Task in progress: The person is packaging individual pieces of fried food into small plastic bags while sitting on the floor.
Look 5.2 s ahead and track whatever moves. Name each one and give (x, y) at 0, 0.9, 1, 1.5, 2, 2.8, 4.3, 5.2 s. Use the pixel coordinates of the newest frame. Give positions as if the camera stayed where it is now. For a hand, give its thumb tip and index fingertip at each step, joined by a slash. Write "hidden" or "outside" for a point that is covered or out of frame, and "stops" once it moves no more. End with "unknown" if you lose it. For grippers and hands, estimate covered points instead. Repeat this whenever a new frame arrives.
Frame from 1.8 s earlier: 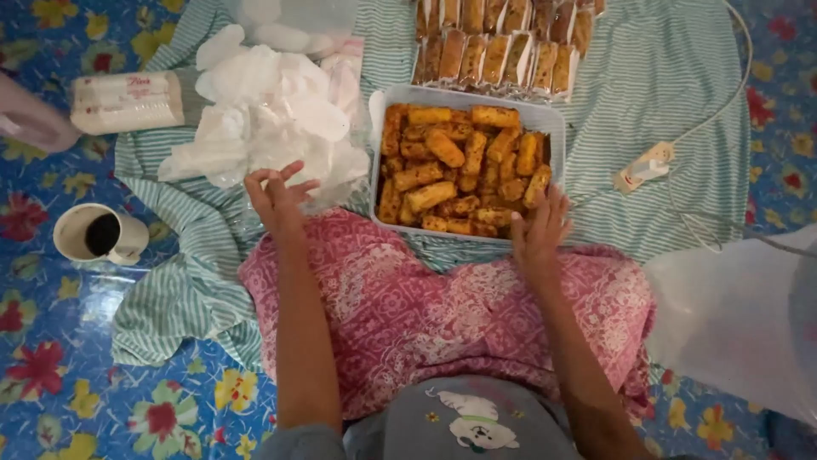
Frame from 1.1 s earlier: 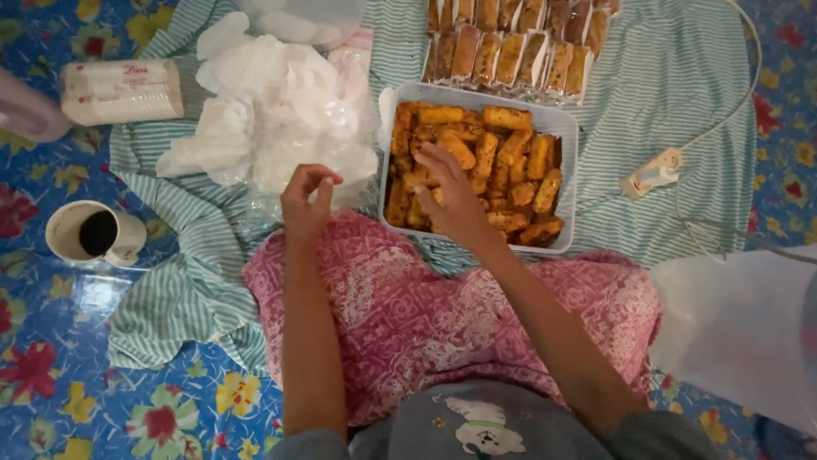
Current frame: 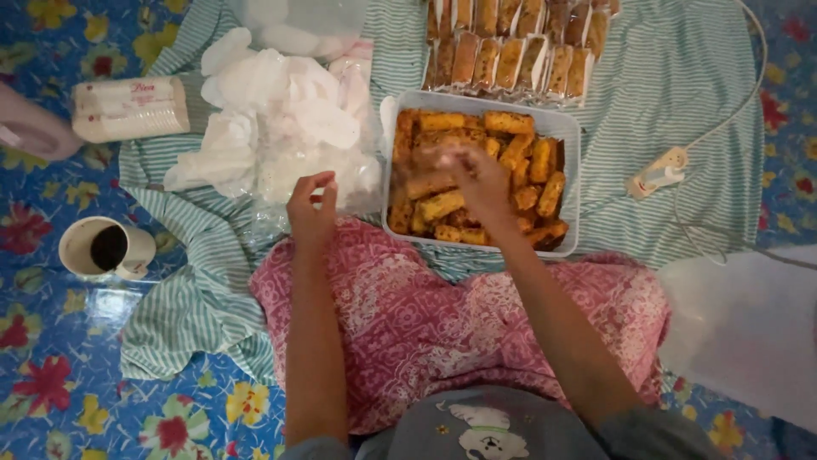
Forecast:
small clear plastic bag: (428, 164) (453, 202) (461, 208) (579, 212) (572, 221) (564, 226) stops
white oval paper liner: (327, 124) (327, 124) (327, 124) (327, 124) (334, 134) (483, 226) (414, 212) (413, 211)
golden fried food stick: (456, 160) (456, 160) (456, 160) (456, 160) (456, 160) (456, 160) (451, 165) (439, 193)
left hand: (334, 185)/(333, 174) (467, 260)/(462, 226) (466, 250)/(453, 218) (337, 154)/(322, 147) (336, 152)/(331, 155) (464, 256)/(467, 250) (387, 210)/(404, 200) (391, 208)/(407, 198)
right hand: (451, 157)/(449, 152) (488, 218)/(483, 220) (494, 220)/(489, 221) (631, 228)/(626, 232) (599, 243)/(605, 235) (487, 247)/(488, 245) (454, 187)/(464, 160) (443, 212)/(454, 194)

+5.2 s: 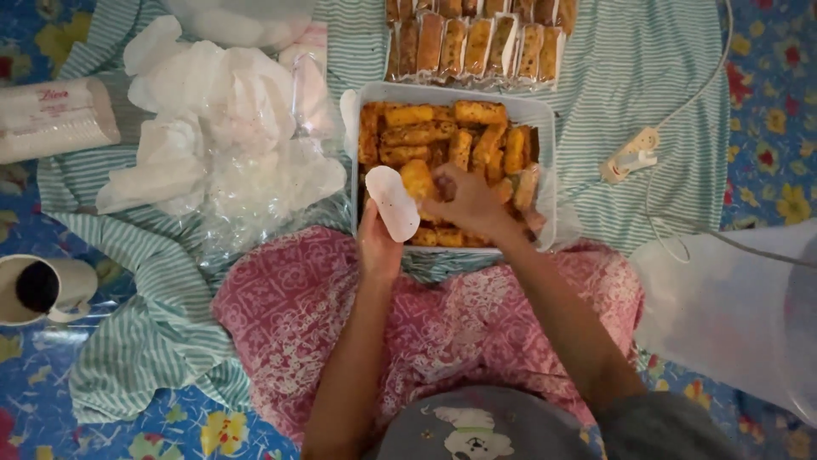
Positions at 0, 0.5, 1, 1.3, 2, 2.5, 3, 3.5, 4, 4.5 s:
small clear plastic bag: (544, 202) (544, 202) (544, 202) (544, 202) (544, 202) (544, 202) (544, 202) (544, 202) (542, 212) (522, 196)
white oval paper liner: (392, 203) (393, 212) (402, 223) (420, 236) (450, 241) (459, 219) (426, 168) (416, 169) stops
golden fried food stick: (419, 183) (396, 204) (402, 218) (419, 232) (446, 235) (455, 221) (422, 172) stops
left hand: (368, 200)/(385, 188) (371, 209)/(390, 193) (379, 216)/(391, 203) (404, 214)/(401, 215) (450, 245)/(437, 227) (449, 242)/(442, 210) (421, 188)/(406, 166) (414, 183)/(398, 161) (422, 193)/(401, 162) (420, 203)/(408, 224)
right hand: (424, 204)/(435, 182) (393, 228)/(409, 202) (419, 212)/(426, 197) (435, 219)/(432, 216) (453, 233)/(453, 223) (458, 214)/(458, 208) (500, 208)/(508, 194) (561, 224)/(587, 212) (567, 224)/(569, 221) (553, 208)/(554, 206)

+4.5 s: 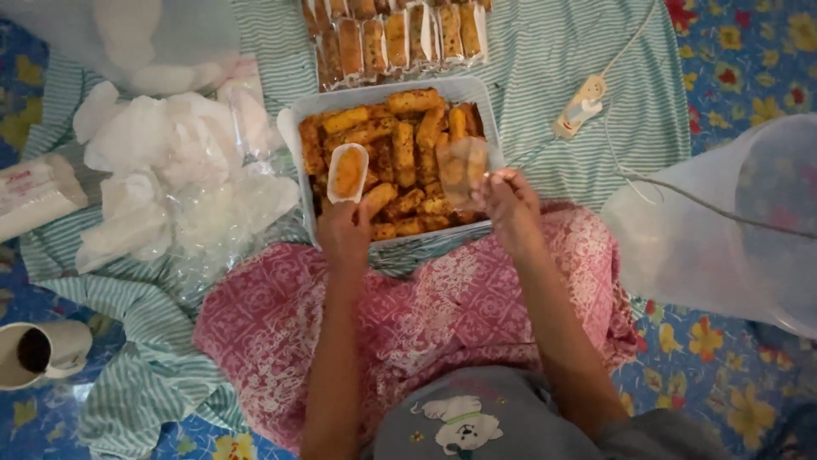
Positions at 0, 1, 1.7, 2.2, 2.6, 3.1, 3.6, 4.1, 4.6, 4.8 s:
small clear plastic bag: (465, 172) (415, 208) (429, 197) (433, 194) (434, 193) (452, 197) (448, 200) (442, 202) (419, 217) (423, 218)
left hand: (365, 200)/(357, 223) (401, 227)/(404, 242) (404, 229)/(402, 227) (395, 225)/(387, 220) (392, 219)/(394, 210) (433, 240)/(441, 229) (421, 238)/(426, 224) (419, 246)/(398, 217) (398, 233)/(402, 243) (407, 234)/(406, 241)
right hand: (496, 177)/(497, 175) (426, 216)/(427, 214) (441, 208)/(446, 203) (452, 204)/(460, 199) (455, 208)/(459, 199) (469, 189)/(436, 175) (462, 197)/(427, 186) (449, 204)/(416, 198) (419, 222)/(414, 214) (426, 221)/(424, 223)

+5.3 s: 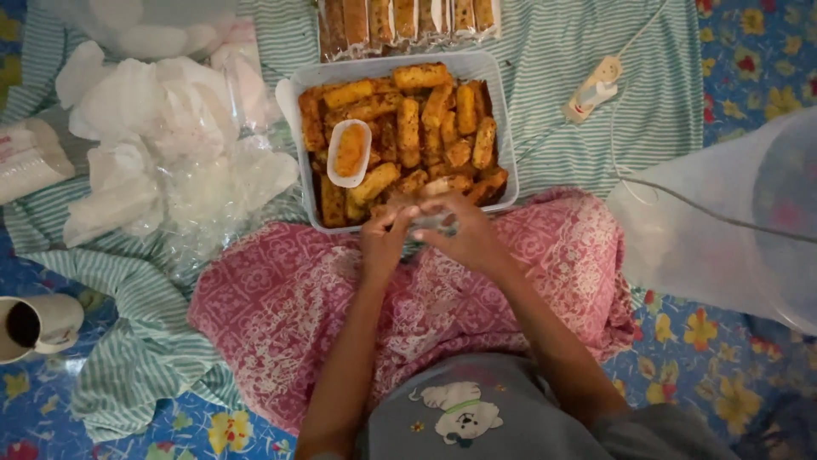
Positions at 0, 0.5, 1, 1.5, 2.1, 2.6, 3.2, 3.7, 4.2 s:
small clear plastic bag: (428, 204) (428, 205) (438, 196) (430, 192) (448, 186) (461, 185) (466, 183) (483, 167) (500, 157)
left hand: (415, 210)/(413, 222) (415, 210)/(412, 245) (408, 210)/(402, 202) (408, 224)/(418, 204) (407, 211)/(409, 184) (429, 235)/(440, 235) (436, 226)/(434, 202) (376, 176)/(352, 155) (377, 161)/(341, 124)
right hand: (417, 236)/(425, 204) (427, 230)/(429, 225) (436, 209)/(439, 207) (433, 213)/(432, 212) (426, 242)/(426, 229) (479, 168)/(458, 156) (474, 167)/(453, 161) (506, 153)/(482, 147) (521, 145)/(499, 139)

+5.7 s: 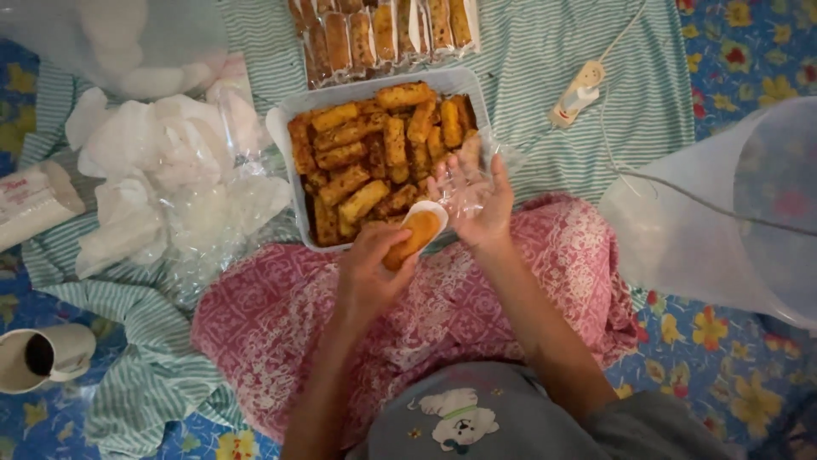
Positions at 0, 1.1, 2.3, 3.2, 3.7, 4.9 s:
small clear plastic bag: (476, 176) (465, 170) (457, 177) (447, 174) stops
white oval paper liner: (416, 231) (428, 215) (436, 205) (433, 201) (435, 187) (440, 181)
golden fried food stick: (412, 236) (427, 219) (433, 210) (435, 207) (436, 193) (441, 185)
left hand: (417, 256)/(410, 231) (431, 236)/(420, 222) (419, 246)/(415, 233) (424, 241)/(419, 243) (425, 224)/(404, 216) (444, 236)/(433, 232)
right hand: (501, 154)/(461, 153) (503, 172)/(438, 156) (485, 162)/(430, 155) (448, 177)/(424, 162) (432, 186)/(427, 198) (460, 173)/(431, 155)

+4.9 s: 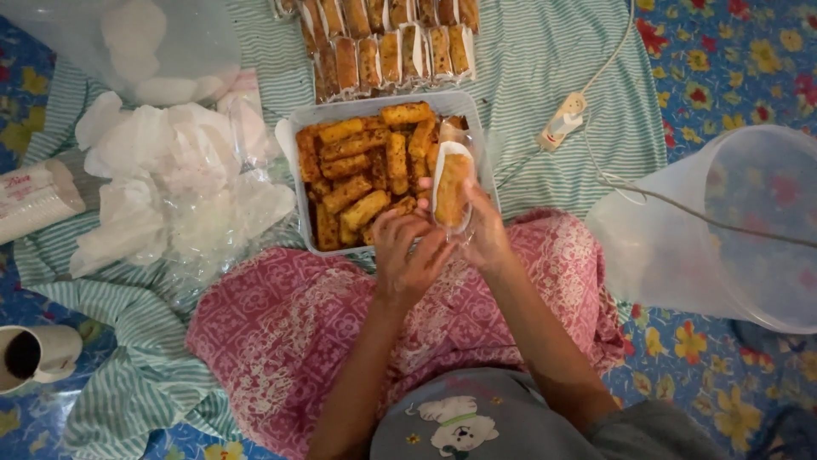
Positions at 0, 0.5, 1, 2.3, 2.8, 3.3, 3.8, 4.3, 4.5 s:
small clear plastic bag: (453, 181) (449, 185) (449, 186) (441, 245) (436, 251) (428, 247) (426, 246) (429, 249) (431, 252)
white oval paper liner: (451, 185) (444, 183) (444, 178) (440, 243) (436, 247) (425, 246) (424, 245) (428, 249) (431, 249)
golden fried food stick: (452, 189) (444, 188) (444, 179) (435, 250) (434, 253) (425, 254) (423, 253) (428, 259) (431, 260)
left hand: (454, 236)/(444, 232) (435, 224)/(432, 230) (413, 210)/(421, 235) (422, 236)/(411, 209) (411, 238)/(409, 244) (398, 233)/(399, 247) (397, 236)/(398, 243) (400, 244)/(390, 230) (404, 253)/(417, 244)
right hand: (467, 181)/(439, 167) (448, 192)/(440, 172) (436, 198)/(436, 185) (455, 274)/(431, 242) (444, 256)/(430, 231) (444, 238)/(446, 241) (447, 230)/(453, 240) (447, 234)/(459, 241) (442, 234)/(460, 244)

